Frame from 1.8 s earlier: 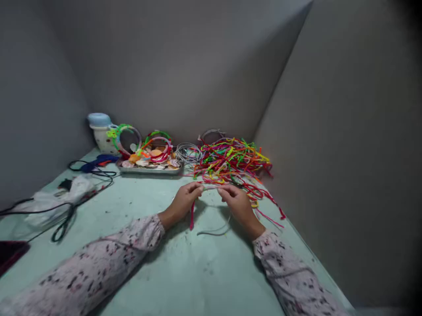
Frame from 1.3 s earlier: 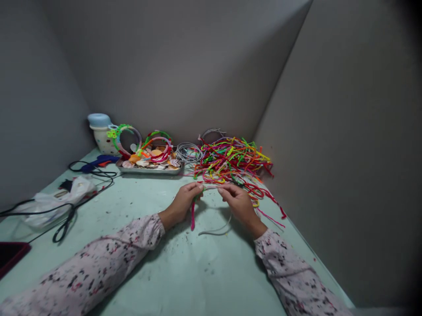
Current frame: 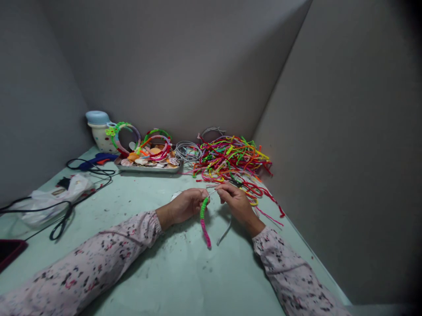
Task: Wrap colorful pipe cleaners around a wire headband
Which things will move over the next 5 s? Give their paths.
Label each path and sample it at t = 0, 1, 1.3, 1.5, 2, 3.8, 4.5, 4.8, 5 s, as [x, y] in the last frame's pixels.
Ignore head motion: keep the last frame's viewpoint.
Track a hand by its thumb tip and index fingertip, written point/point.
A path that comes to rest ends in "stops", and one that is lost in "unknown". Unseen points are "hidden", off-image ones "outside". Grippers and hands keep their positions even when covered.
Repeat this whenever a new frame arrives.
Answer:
wire headband with pink and green wrapping: [210, 189] [212, 190] [211, 189] [210, 187] [210, 183] [194, 174] [195, 176] [196, 180] [196, 181]
left hand: [207, 198]/[205, 200] [208, 197]/[207, 200] [209, 192]/[208, 196] [206, 191]/[203, 194] [201, 185]/[201, 186] unknown
right hand: [219, 190]/[215, 191] [219, 189]/[215, 191] [219, 188]/[215, 191] [219, 188]/[214, 188] [224, 184]/[220, 188] [211, 180]/[207, 180] stops

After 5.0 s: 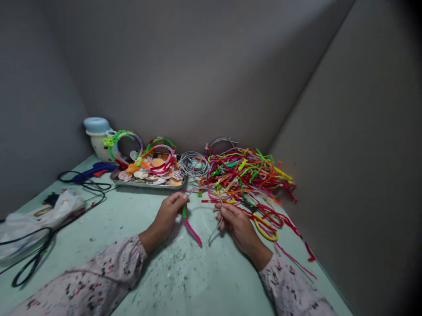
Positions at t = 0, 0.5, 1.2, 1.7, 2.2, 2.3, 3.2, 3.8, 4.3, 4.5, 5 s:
green pipe cleaner: hidden hidden hidden hidden hidden hidden [238, 129] [230, 148] [235, 152] stops
left hand: [188, 196]/[187, 204] [188, 195]/[190, 202] [189, 184]/[193, 190] [189, 186]/[192, 194] [191, 188]/[193, 195] stops
right hand: [222, 208]/[216, 206] [223, 205]/[218, 209] [225, 212]/[229, 222] [251, 166]/[248, 165] [235, 154]/[232, 153] [234, 153]/[232, 154] [254, 127]/[253, 124] [242, 149]/[242, 151] [262, 151]/[260, 151] [265, 153]/[264, 154] [259, 154]/[258, 155]

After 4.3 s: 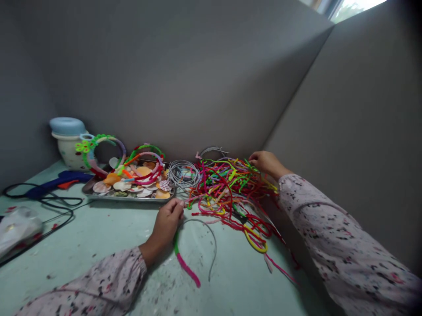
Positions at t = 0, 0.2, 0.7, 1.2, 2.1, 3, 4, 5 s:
yellow pipe cleaner: hidden hidden hidden [251, 165] [256, 141] [264, 134] [219, 212] [220, 214]
left hand: [184, 203]/[186, 209] [185, 202]/[186, 209] [184, 202]/[186, 210] [183, 201]/[185, 208] [184, 203]/[186, 210] [185, 203]/[186, 210] [193, 220]/[192, 227] [188, 221]/[188, 238]
right hand: [251, 162]/[248, 162] [253, 164]/[252, 165] [248, 165]/[247, 166] [250, 164]/[248, 161] [268, 141]/[268, 140] [274, 125]/[272, 124] [226, 206]/[226, 208] [227, 209]/[224, 210]

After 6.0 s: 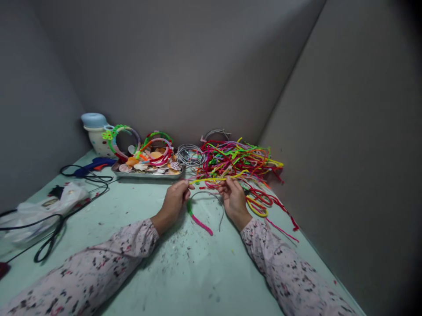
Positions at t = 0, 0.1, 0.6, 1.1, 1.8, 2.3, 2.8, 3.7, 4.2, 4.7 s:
yellow pipe cleaner: [218, 179] [221, 180] [229, 186] [229, 187] [228, 186] [229, 182] [228, 181] [225, 181] stops
left hand: [189, 181]/[195, 190] [191, 183]/[196, 191] [194, 183]/[198, 195] [193, 183]/[197, 191] [192, 182]/[194, 187] [199, 190]/[203, 189] [198, 188]/[201, 190] [199, 192]/[203, 189] [196, 190]/[201, 187] [197, 190]/[201, 188]
right hand: [227, 177]/[226, 179] [223, 179]/[222, 179] [214, 185]/[211, 185] [214, 184]/[212, 184] [212, 183]/[209, 185] [213, 182]/[209, 186] [213, 182]/[209, 189] [214, 182]/[211, 187] [217, 181]/[216, 180] [228, 175]/[228, 180]

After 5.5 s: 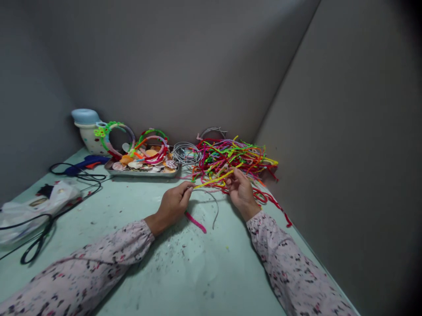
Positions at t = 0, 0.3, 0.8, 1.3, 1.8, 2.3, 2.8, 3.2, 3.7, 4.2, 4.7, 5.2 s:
yellow pipe cleaner: [220, 178] [222, 177] [222, 177] [224, 177] [222, 180] [225, 187] [225, 177] [226, 176] [228, 175] stops
left hand: [192, 189]/[196, 188] [192, 189]/[196, 186] [193, 191]/[197, 187] [194, 191]/[197, 187] [196, 194]/[200, 189] [198, 195]/[200, 188] [197, 194]/[198, 191] [196, 192]/[196, 191] [196, 191]/[196, 193] [196, 191]/[197, 195] [199, 196]/[199, 199] [200, 194]/[195, 204]
right hand: [234, 169]/[233, 171] [239, 167]/[239, 169] [242, 164]/[243, 168] [250, 163]/[249, 167] [242, 166]/[241, 171] [242, 165]/[238, 167] [245, 162]/[247, 167] [252, 156]/[254, 165] [258, 156]/[259, 163] [257, 153]/[249, 158] [253, 155]/[252, 159] [256, 158]/[257, 162]

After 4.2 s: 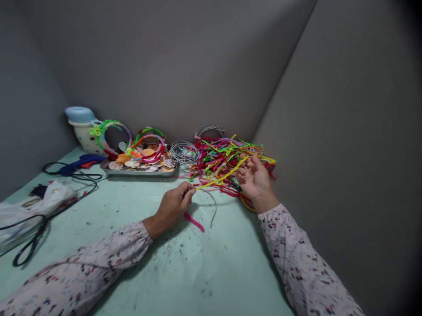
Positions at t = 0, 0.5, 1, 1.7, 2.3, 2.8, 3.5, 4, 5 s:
yellow pipe cleaner: [226, 176] [225, 177] [227, 177] [221, 174] [222, 173] [223, 177] [209, 222] stops
left hand: [194, 191]/[194, 194] [197, 195]/[196, 198] [198, 194]/[193, 203] [196, 192]/[194, 202] [198, 195]/[197, 204] [203, 204]/[195, 214] [198, 195]/[198, 196] [198, 195]/[198, 198] [193, 185]/[190, 192]
right hand: [255, 152]/[246, 158] [251, 154]/[249, 159] [253, 157]/[254, 162] [229, 167]/[226, 167] [231, 165]/[232, 168] [229, 168]/[230, 169] [199, 200]/[200, 205] [200, 200]/[200, 205] [197, 206]/[199, 211]

